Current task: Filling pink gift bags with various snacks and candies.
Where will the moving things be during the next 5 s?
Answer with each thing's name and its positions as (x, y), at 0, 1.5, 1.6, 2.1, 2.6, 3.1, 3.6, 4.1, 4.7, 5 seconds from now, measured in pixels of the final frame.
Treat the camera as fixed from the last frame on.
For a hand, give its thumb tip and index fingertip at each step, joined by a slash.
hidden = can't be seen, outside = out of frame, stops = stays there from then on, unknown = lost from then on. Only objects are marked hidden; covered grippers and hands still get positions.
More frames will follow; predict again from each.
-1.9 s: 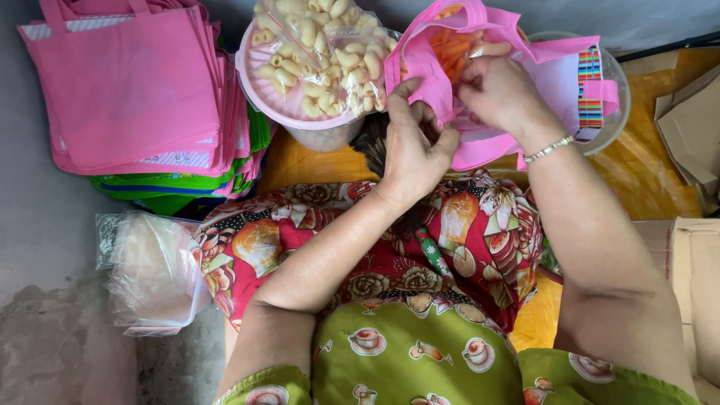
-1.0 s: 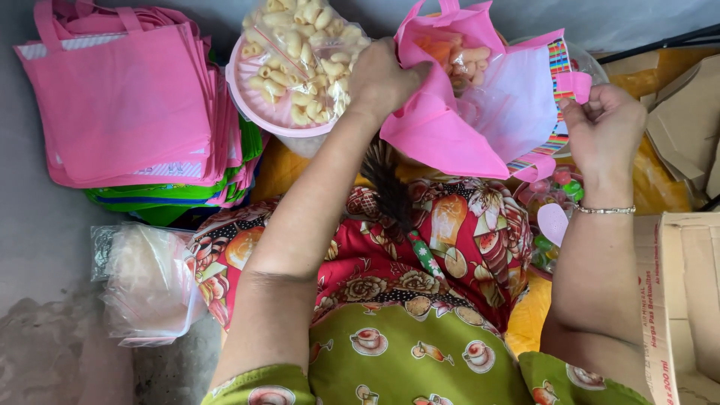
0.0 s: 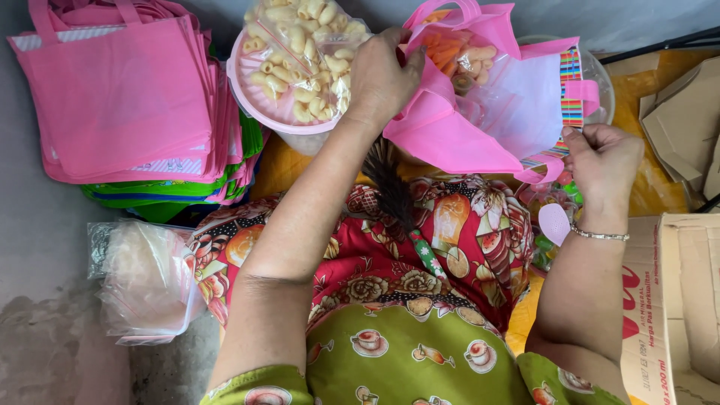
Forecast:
pink LOL Surprise gift bag: (484, 92) (491, 75) (488, 74) (480, 76) (473, 86) (468, 100) (466, 82) (465, 95) (460, 83) (463, 68)
left hand: (416, 53)/(407, 38) (488, 69)/(471, 97) (488, 70)/(472, 96) (494, 73)/(482, 97) (490, 68)/(472, 87) (494, 60)/(486, 68) (454, 142)/(422, 124) (422, 74)/(421, 64) (446, 77)/(424, 76) (444, 104)/(440, 104)
right hand: (570, 134)/(571, 138) (519, 74)/(515, 81) (514, 73)/(513, 80) (510, 74)/(499, 81) (496, 95)/(486, 84) (517, 132)/(512, 123) (436, 171)/(469, 148) (502, 138)/(507, 146) (472, 127)/(498, 120) (447, 128)/(473, 120)

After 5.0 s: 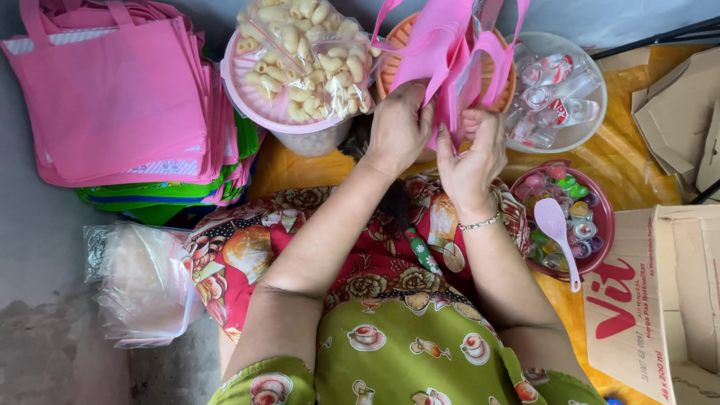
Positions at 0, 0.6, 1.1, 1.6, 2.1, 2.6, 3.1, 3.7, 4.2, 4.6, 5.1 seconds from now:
pink LOL Surprise gift bag: (452, 62) (447, 68) (461, 66) (464, 68) (477, 60) (470, 67) (469, 72) (472, 86) (481, 76) (474, 79) (474, 81)
left hand: (435, 99)/(431, 99) (429, 127)/(412, 101) (427, 122)/(422, 114) (433, 122)/(430, 95) (427, 101)/(429, 105) (415, 108)/(403, 58) (390, 71)/(390, 51) (402, 77)/(404, 59) (422, 39)/(420, 21) (407, 35)/(401, 34) (408, 37)/(402, 33)
right hand: (439, 122)/(464, 113) (442, 140)/(481, 119) (445, 120)/(458, 135) (450, 123)/(453, 144) (403, 156)/(407, 141) (519, 106)/(548, 69) (519, 115)/(531, 97) (540, 101)/(546, 71) (555, 67)/(572, 50) (564, 68)/(598, 47) (570, 60)/(595, 36)

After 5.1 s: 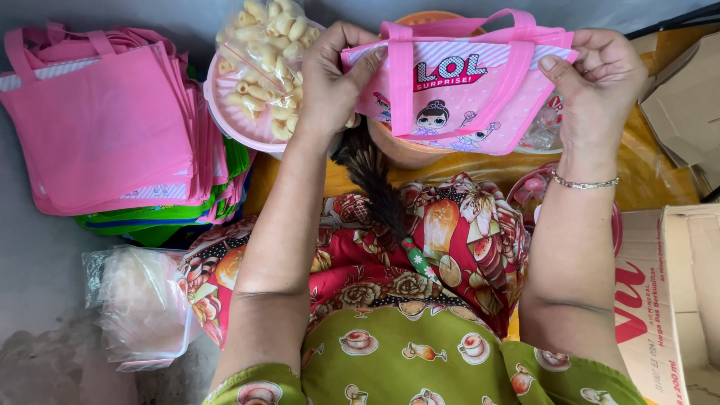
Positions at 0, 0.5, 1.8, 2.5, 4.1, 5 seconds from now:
pink LOL Surprise gift bag: (452, 90) (462, 89) (460, 86) (439, 79) (453, 81) (454, 74)
left hand: (382, 53)/(376, 50) (503, 35)/(512, 14) (526, 62)/(538, 57) (518, 41)/(530, 40) unknown
right hand: (548, 63)/(569, 39) (536, 86)/(566, 80) (544, 86)/(552, 68) (494, 103)/(501, 85) (490, 112)/(496, 113) (533, 89)/(525, 92)

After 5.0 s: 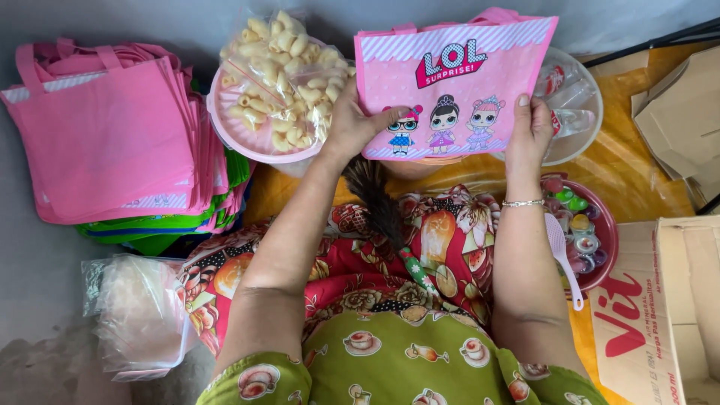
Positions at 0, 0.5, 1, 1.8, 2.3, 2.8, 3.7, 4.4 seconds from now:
pink LOL Surprise gift bag: (450, 90) (444, 83) (441, 89) (443, 83) (431, 88) (423, 88) (423, 91) (413, 100)
feather duster with green handle: (385, 218) (385, 218) (377, 217) (534, 127) (531, 111) (510, 118) (520, 132) (474, 132)
left hand: (401, 114)/(382, 84) (382, 93)/(375, 93) (375, 83)/(379, 87) (376, 74)/(383, 77) (366, 80)/(376, 75) (358, 75)/(373, 67) (349, 75)/(365, 68) (374, 84)/(383, 78)
right hand: (524, 104)/(516, 107) (516, 119)/(521, 120) (389, 232)/(385, 218) (508, 230)/(515, 190) (526, 184)/(530, 154) (510, 184)/(511, 153) (530, 181)/(530, 158) (497, 194)/(497, 169)

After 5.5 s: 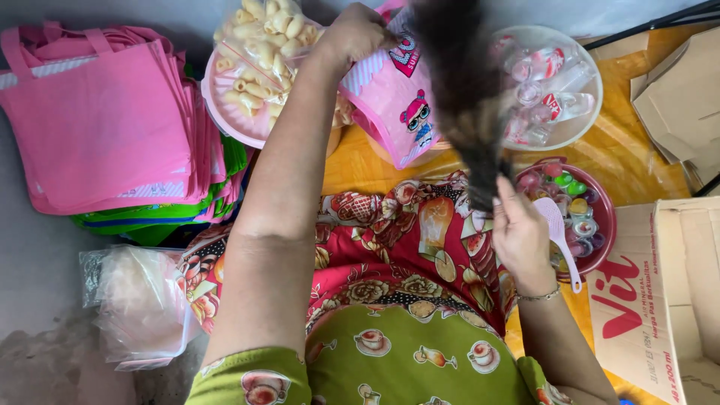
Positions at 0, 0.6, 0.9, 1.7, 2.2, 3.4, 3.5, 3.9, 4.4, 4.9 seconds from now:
pink LOL Surprise gift bag: (403, 90) (438, 71) (470, 47) (477, 52) (481, 45) (430, 64) (416, 63) (419, 64) (416, 73) (412, 76)
feather duster with green handle: (475, 124) (533, 123) (551, 135) (551, 141) (566, 130) (473, 111) (458, 116) (437, 121) (464, 93) (444, 88)
left hand: (393, 41)/(382, 39) (438, 15)/(444, 11) (450, 19)/(467, 4) (495, 18)/(495, 26) (485, 2)/outside (424, 51)/(414, 39) (413, 51)/(417, 48) (410, 43)/(439, 26) (391, 65)/(403, 51) (408, 94)/(408, 77)
right hand: (502, 201)/(504, 176) (542, 198)/(544, 173) (550, 200)/(554, 177) (549, 212)/(554, 189) (560, 208)/(568, 186) (491, 193)/(494, 163) (483, 198)/(486, 168) (457, 194)/(455, 166) (479, 180)/(482, 153) (461, 156)/(460, 132)

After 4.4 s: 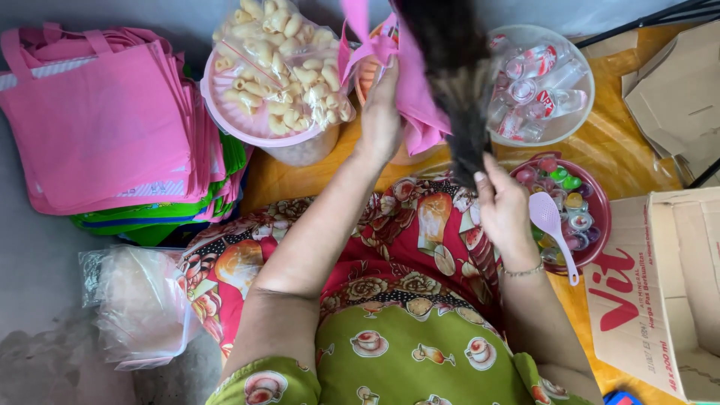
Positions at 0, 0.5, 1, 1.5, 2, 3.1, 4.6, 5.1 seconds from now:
pink LOL Surprise gift bag: (416, 77) (412, 79) (420, 73) (418, 65) (405, 70) (407, 80) (405, 74) (402, 81)
feather duster with green handle: (464, 96) (444, 91) (431, 84) (433, 96) (460, 95) (468, 106) (483, 83) (496, 109)
left hand: (391, 69)/(403, 55) (409, 97)/(408, 81) (416, 105)/(415, 88) (436, 101)/(421, 88) (429, 102)/(417, 93) (419, 102)/(409, 92) (392, 88)/(384, 74) (381, 88)/(374, 76)
right hand: (480, 181)/(482, 155) (462, 158)/(460, 134) (468, 152)/(462, 125) (470, 169)/(464, 144) (482, 167)/(477, 142) (488, 179)/(483, 152) (504, 148)/(502, 123) (516, 184)/(512, 159)

